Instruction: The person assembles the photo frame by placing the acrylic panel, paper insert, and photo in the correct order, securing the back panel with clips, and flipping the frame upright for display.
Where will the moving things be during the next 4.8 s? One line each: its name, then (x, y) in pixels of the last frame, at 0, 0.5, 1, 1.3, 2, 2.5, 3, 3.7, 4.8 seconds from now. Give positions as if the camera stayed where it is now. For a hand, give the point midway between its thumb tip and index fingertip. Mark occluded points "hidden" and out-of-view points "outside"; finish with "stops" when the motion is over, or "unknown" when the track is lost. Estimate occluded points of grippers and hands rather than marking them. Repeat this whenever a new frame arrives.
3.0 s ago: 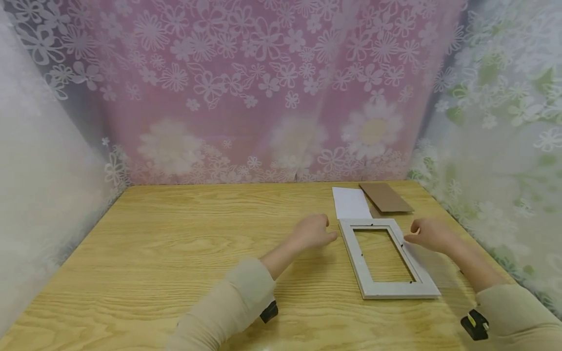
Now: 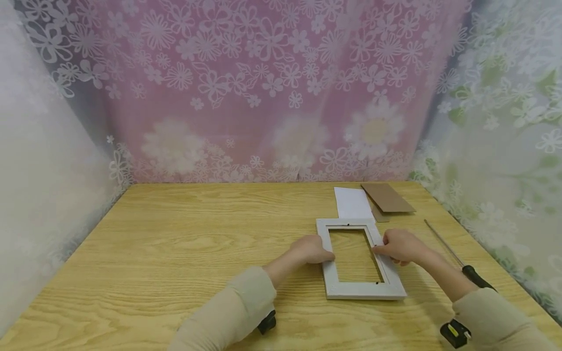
white photo frame: (357, 255) (344, 254) (332, 254) (325, 253) (307, 251) (299, 251) (291, 252) (277, 251) (271, 248)
left hand: (332, 257) (321, 253) (311, 252) (304, 252) (287, 251) (279, 251) (270, 253) (256, 252) (251, 248)
right hand: (385, 252) (375, 252) (362, 251) (355, 251) (338, 248) (331, 249) (322, 248) (309, 247) (302, 242)

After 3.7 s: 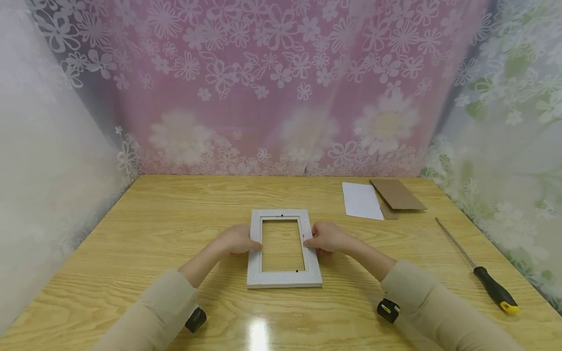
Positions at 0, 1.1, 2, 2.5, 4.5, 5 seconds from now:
right hand: (315, 243) (308, 237) (338, 242) (379, 231) (442, 242) (441, 245)

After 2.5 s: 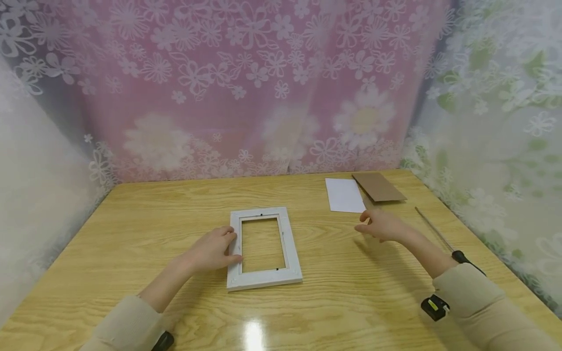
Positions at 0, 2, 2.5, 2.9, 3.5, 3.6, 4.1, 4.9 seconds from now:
left hand: (245, 246) (249, 258) stops
right hand: (362, 225) (422, 231) (422, 234) (422, 232) (422, 236) (422, 237) (424, 239) (425, 242)

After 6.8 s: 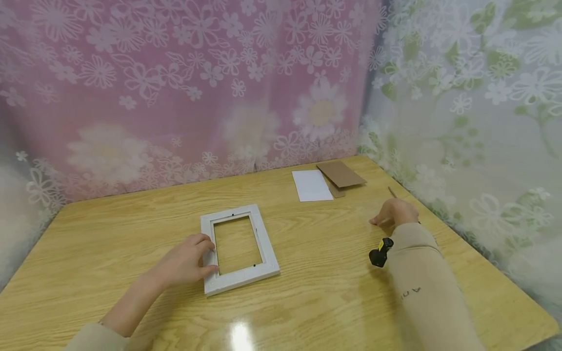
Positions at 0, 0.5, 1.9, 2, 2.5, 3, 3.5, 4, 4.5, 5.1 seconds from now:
clear acrylic panel: (399, 236) (397, 236) (394, 230) (391, 228) (376, 222) (349, 221) (316, 232) (281, 239) (252, 240) (240, 240)
right hand: (383, 219) (386, 217) (388, 206) (388, 202) (379, 197) (357, 201) (326, 210) (300, 225) (281, 234) (268, 241)

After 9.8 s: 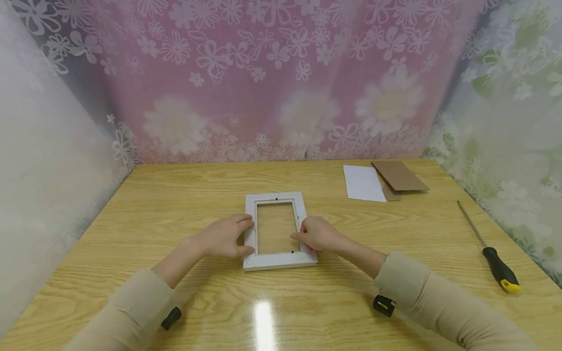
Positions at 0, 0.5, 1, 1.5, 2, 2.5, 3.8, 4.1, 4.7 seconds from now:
right hand: (304, 241) (305, 247) (304, 244) (304, 242) (305, 244) (304, 245) (303, 246) (307, 243) (336, 219)

